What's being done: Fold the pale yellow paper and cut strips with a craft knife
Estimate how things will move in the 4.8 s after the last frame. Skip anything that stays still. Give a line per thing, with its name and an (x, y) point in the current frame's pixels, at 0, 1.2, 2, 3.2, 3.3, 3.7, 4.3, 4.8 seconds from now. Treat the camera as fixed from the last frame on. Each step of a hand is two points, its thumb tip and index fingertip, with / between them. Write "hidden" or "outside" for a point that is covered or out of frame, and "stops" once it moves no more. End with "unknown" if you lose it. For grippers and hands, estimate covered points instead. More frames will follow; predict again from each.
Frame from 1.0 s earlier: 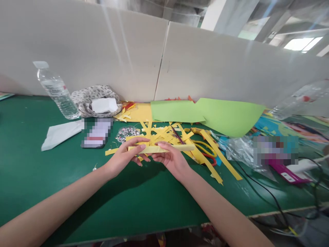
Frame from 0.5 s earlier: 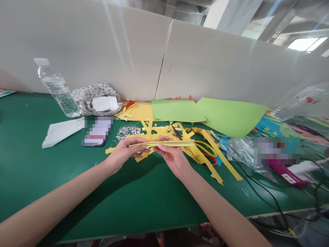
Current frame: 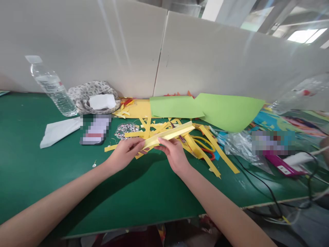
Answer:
folded pale yellow paper strip: (163, 136) (137, 171) (141, 175) (140, 167) (138, 168) (136, 169) (137, 170) (138, 176)
left hand: (147, 143)/(148, 147) (119, 174)/(132, 174) (121, 182)/(126, 182) (129, 167)/(124, 172) (125, 168)/(119, 172) (121, 168)/(114, 171) (121, 172)/(116, 168) (120, 180)/(118, 176)
right hand: (159, 138)/(157, 136) (148, 178)/(140, 175) (150, 181)/(148, 185) (148, 163)/(155, 168) (148, 165)/(156, 169) (151, 170)/(159, 171) (152, 174)/(157, 167) (153, 181)/(155, 171)

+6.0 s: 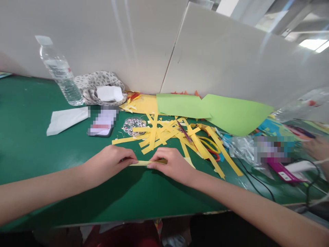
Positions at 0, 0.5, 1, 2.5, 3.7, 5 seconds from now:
folded pale yellow paper strip: (152, 163) (156, 153) (157, 157) (145, 155) (134, 153) (121, 155)
left hand: (134, 159)/(136, 165) (136, 154)/(136, 157) (138, 157)/(139, 158) (138, 155)/(134, 158) (141, 155)/(135, 155) (140, 155)/(137, 164)
right hand: (148, 165)/(151, 166) (157, 156)/(157, 154) (157, 159)/(157, 160) (153, 157)/(154, 158) (153, 153)/(152, 157) (149, 156)/(149, 158)

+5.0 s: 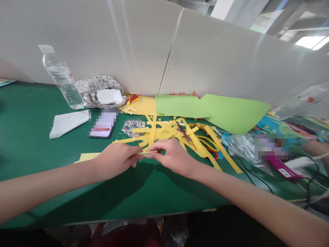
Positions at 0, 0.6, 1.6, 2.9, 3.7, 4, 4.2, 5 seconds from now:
folded pale yellow paper strip: (121, 155) (134, 152) (150, 150) (166, 159) (153, 149) (148, 156) (150, 156) (142, 150)
left hand: (139, 154)/(136, 163) (141, 154)/(135, 160) (136, 151)/(133, 159) (138, 160)/(137, 166) (132, 152)/(133, 156) (133, 156)/(133, 164) (135, 160)/(134, 166) (129, 150)/(129, 158)
right hand: (148, 155)/(147, 157) (156, 151)/(154, 152) (155, 153)/(160, 156) (147, 162)/(151, 164) (156, 150)/(163, 154) (151, 155)/(156, 158) (149, 159)/(153, 160) (155, 151)/(161, 154)

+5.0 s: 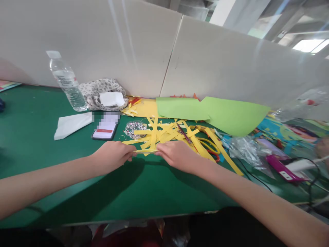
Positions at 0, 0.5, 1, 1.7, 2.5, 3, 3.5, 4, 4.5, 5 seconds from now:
folded pale yellow paper strip: (144, 152) (138, 165) (138, 159) (129, 175) (147, 155) (152, 162) (160, 155) (168, 158) (160, 169) (160, 168)
left hand: (131, 151)/(131, 159) (135, 166)/(137, 175) (133, 161)/(131, 166) (137, 181)/(133, 184) unknown
right hand: (157, 153)/(162, 155) (153, 166)/(151, 170) (152, 162)/(157, 164) (147, 185)/(158, 175) (156, 165)/(168, 159) (151, 161)/(153, 161) (150, 157)/(158, 158) (149, 162)/(155, 163) (142, 187)/(149, 184) (143, 189)/(152, 182)

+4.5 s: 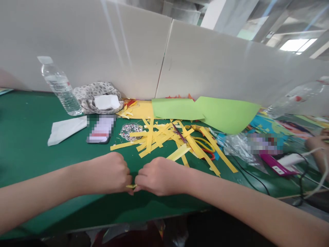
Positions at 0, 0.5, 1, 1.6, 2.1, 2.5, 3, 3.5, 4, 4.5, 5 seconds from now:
folded pale yellow paper strip: (155, 170) (155, 169) (154, 161) (151, 169) (151, 170) (145, 159) (142, 189) (140, 172) (138, 183) (140, 171) (134, 165)
left hand: (131, 186)/(119, 187) (133, 201)/(123, 199) (135, 169)/(133, 167) (137, 175)/(131, 180) (138, 182)/(132, 181) (134, 160)/(129, 165) (130, 184)/(127, 192) (130, 171)/(125, 179) (131, 182)/(127, 190) (135, 171)/(133, 177) (127, 164)/(126, 169)
right hand: (138, 189)/(145, 185) (138, 191)/(147, 183) (147, 165)/(152, 165) (141, 177)/(152, 175) (140, 179)/(150, 175) (147, 162)/(150, 163) (144, 184)/(149, 184) (141, 175)/(149, 171) (143, 171)/(150, 173) (140, 172)/(148, 168) (144, 168)/(153, 165)

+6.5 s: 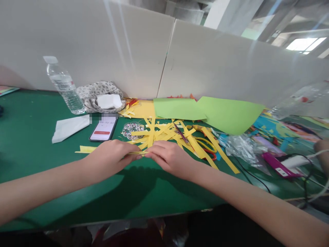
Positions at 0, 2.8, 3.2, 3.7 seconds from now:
folded pale yellow paper strip: (123, 152) (148, 153) (159, 163) (158, 170)
left hand: (135, 152)/(138, 157) (126, 150)/(131, 152) (138, 168)/(131, 172) (134, 187)/(130, 190)
right hand: (147, 155)/(147, 157) (150, 158)/(157, 154) (146, 171)/(150, 170) (146, 179)/(148, 181)

